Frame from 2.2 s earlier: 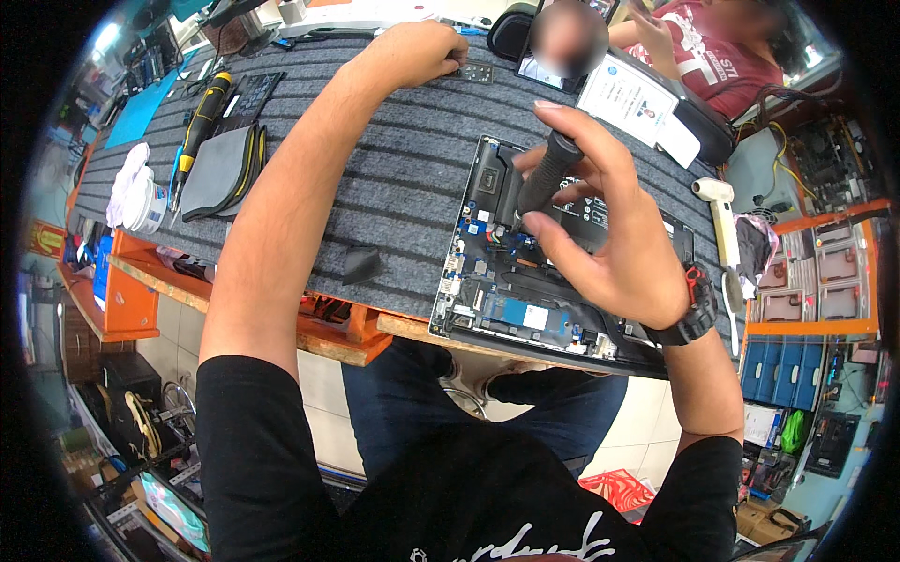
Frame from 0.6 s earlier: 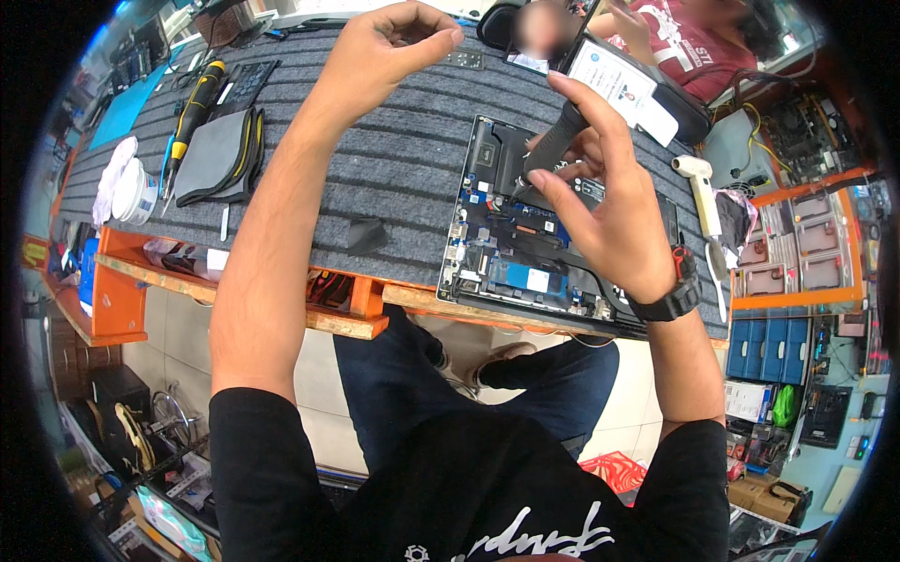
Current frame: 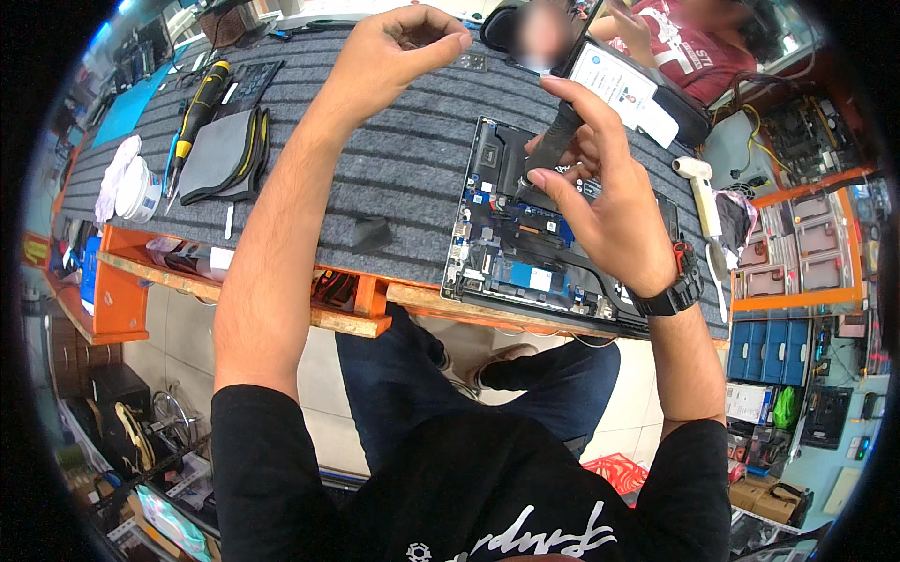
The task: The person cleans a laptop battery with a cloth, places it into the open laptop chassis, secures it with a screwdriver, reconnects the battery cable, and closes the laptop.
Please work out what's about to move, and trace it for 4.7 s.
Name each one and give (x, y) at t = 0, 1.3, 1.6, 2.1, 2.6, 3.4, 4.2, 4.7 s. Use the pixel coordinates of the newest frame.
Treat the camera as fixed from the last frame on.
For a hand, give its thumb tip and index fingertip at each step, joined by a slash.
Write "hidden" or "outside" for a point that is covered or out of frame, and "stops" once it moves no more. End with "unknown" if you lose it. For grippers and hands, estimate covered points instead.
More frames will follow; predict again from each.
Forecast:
dark gray screwdriver: (550, 146) (698, 102) (694, 107) (704, 101) (680, 192) (651, 185) (645, 180) (635, 183)
tiny screw: hidden (545, 86) (546, 86) (565, 79) (616, 221) (604, 223) (606, 225) (595, 230)
left hand: (455, 47)/(454, 39) (531, 77)/(534, 96) (532, 72)/(537, 93) (532, 71)/(556, 87) (533, 239)/(566, 205) (528, 240)/(564, 204) (522, 189)/(563, 164) (417, 31)/(411, 23)
right hand: (541, 181)/(549, 86) (667, 108)/(802, 102) (658, 112)/(799, 110) (678, 107)/(805, 113) (667, 207)/(734, 157) (631, 216)/(689, 149) (622, 209)/(676, 137) (616, 207)/(665, 140)

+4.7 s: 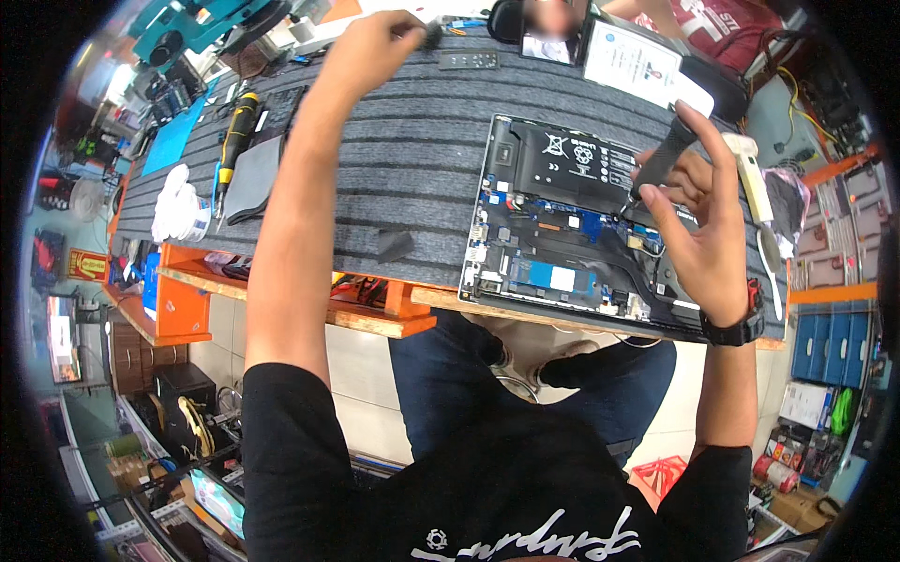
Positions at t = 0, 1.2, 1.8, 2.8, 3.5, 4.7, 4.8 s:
dark gray screwdriver: (658, 163) (652, 166) (659, 175) (677, 140) (647, 58) (786, 233) (779, 236)
tiny screw: hidden hidden hidden hidden (518, 31) (723, 234) (723, 247)
left hand: (423, 34)/(418, 26) (466, 45)/(464, 40) (443, 25)/(454, 21) (464, 18)/(481, 20) (500, 25)/(526, 37) (572, 226)/(597, 186) (568, 229)/(593, 190)
right hand: (642, 191)/(684, 109) (663, 167)/(664, 136) (657, 169)/(673, 148) (678, 151)/(683, 117) (662, 88)/(680, 48) (785, 232)/(825, 204) (776, 237)/(816, 208)

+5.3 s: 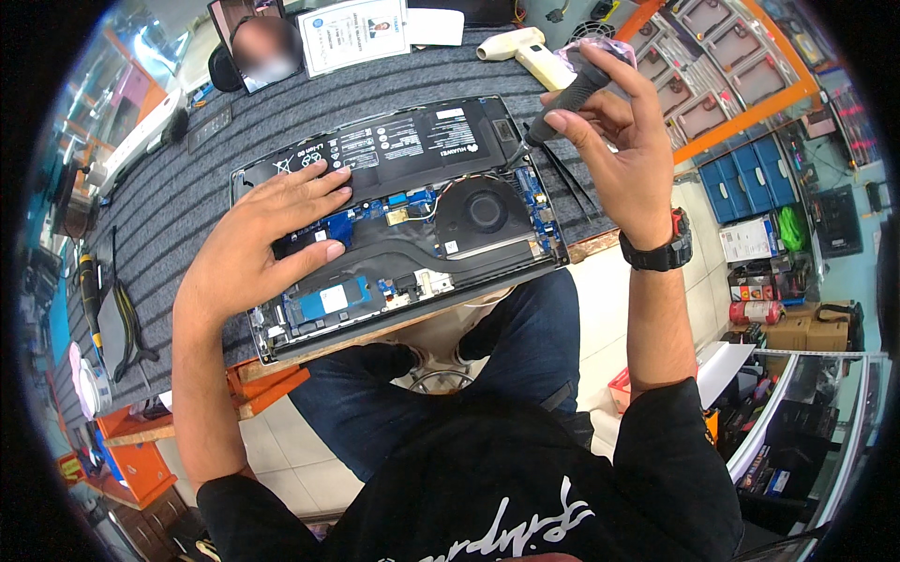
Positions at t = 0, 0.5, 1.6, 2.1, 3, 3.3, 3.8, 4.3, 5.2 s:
dark gray screwdriver: (561, 107) (541, 97) (541, 104) (540, 104) (541, 101) (546, 102) (550, 103) (544, 103) (525, 36)
left hand: (326, 253)/(340, 194) (256, 186)/(261, 140) (229, 161)/(226, 133) (235, 162)/(229, 138) (236, 165)/(230, 139) (234, 165)/(232, 137) (234, 168)/(232, 139) (236, 168)/(234, 141) (258, 218)/(249, 200)
right hand: (549, 122)/(581, 47) (523, 120)/(549, 39) (511, 137)/(559, 39) (513, 137)/(564, 42) (515, 135)/(560, 39) (514, 129)/(567, 41) (525, 124)/(573, 45) (532, 128)/(575, 45) (511, 70)/outside

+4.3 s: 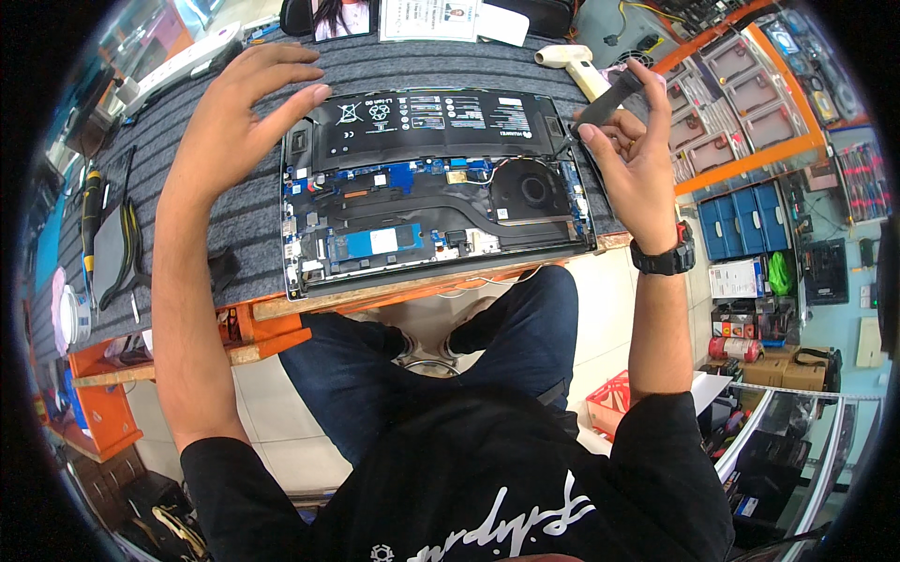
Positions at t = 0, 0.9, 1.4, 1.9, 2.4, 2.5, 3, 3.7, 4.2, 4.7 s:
dark gray screwdriver: (600, 110) (596, 52) (448, 67) stops
battery cable with red wires: hidden (313, 184) (313, 184) (321, 181) (317, 187) (316, 187) (320, 188) (327, 191) stops
left hand: (307, 97)/(309, 72) (315, 151)/(306, 133) (306, 207)/(301, 165) (304, 185)/(302, 168) (294, 175)/(294, 159) (293, 174)/(293, 158) (280, 153)/(277, 148) (317, 205)/(308, 186) (312, 212)/(317, 196) (312, 210)/(312, 193)
right hand: (586, 128)/(633, 68) (577, 76)/(588, 15) (463, 71)/(443, 50) (349, 186)/(345, 167) (357, 186)/(333, 180) (361, 187)/(333, 181) (368, 201)/(335, 184) (363, 187)/(342, 176) (378, 187)/(357, 174) (372, 193)/(351, 179)

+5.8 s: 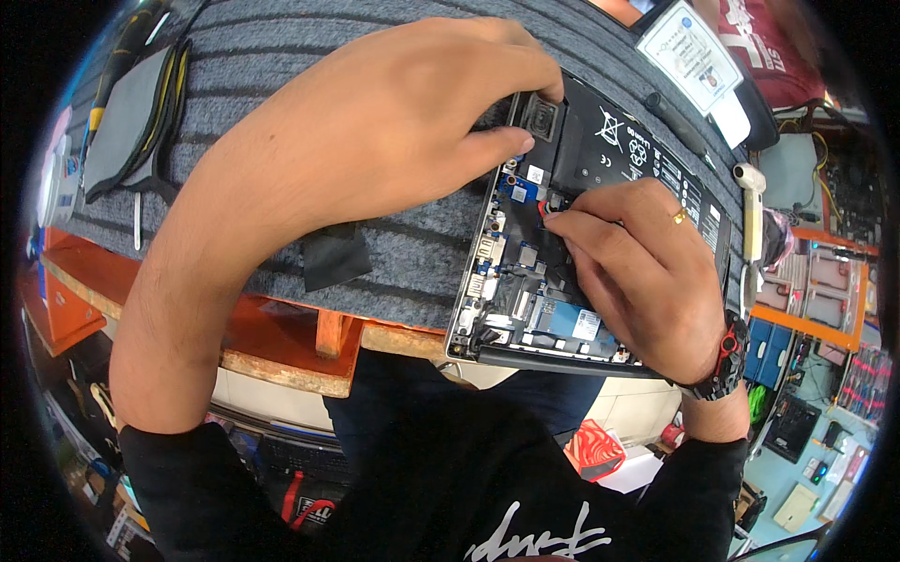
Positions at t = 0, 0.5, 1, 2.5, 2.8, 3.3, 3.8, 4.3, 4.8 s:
left hand: (525, 135)/(556, 92) (518, 136)/(541, 86) (504, 184)/(549, 176) (480, 226)/(519, 217) (483, 230)/(517, 223) (481, 202)/(524, 206) (492, 232)/(522, 226) (473, 80)/(538, 75) (473, 84)/(534, 77)
right hand: (584, 247)/(565, 224) (573, 242)/(571, 220) (593, 249)/(571, 222) (635, 272)/(570, 228) (621, 265)/(567, 229) (659, 269)/(592, 229) (633, 271)/(575, 233) (569, 204)/(578, 180) (570, 199)/(576, 182)

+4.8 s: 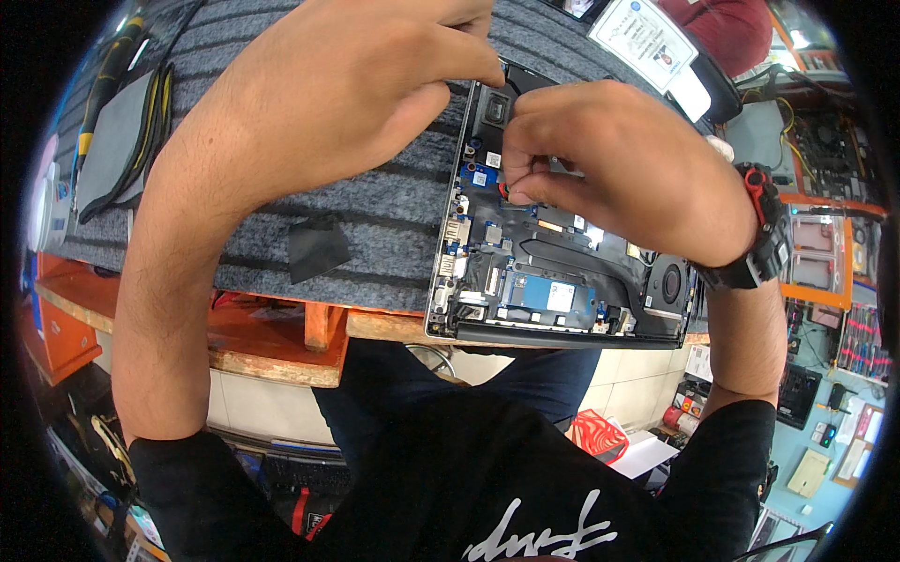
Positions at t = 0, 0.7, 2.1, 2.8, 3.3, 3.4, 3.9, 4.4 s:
black tweezers: hidden hidden hidden (703, 272) (733, 252) (748, 250) outside (259, 72)
left hand: (429, 84)/(484, 72) (429, 75)/(466, 57) (439, 68)/(464, 56) (481, 68)/(435, 55) (391, 108)/(371, 71) (298, 154)/(288, 99) (300, 242)/(285, 182) (282, 225)/(275, 213)
right hand: (531, 180)/(535, 164) (536, 181)/(548, 166) (536, 334)/(486, 307) (740, 235)/(738, 222) (723, 248)/(727, 231) (738, 244)/(741, 225) outside (309, 10)/outside

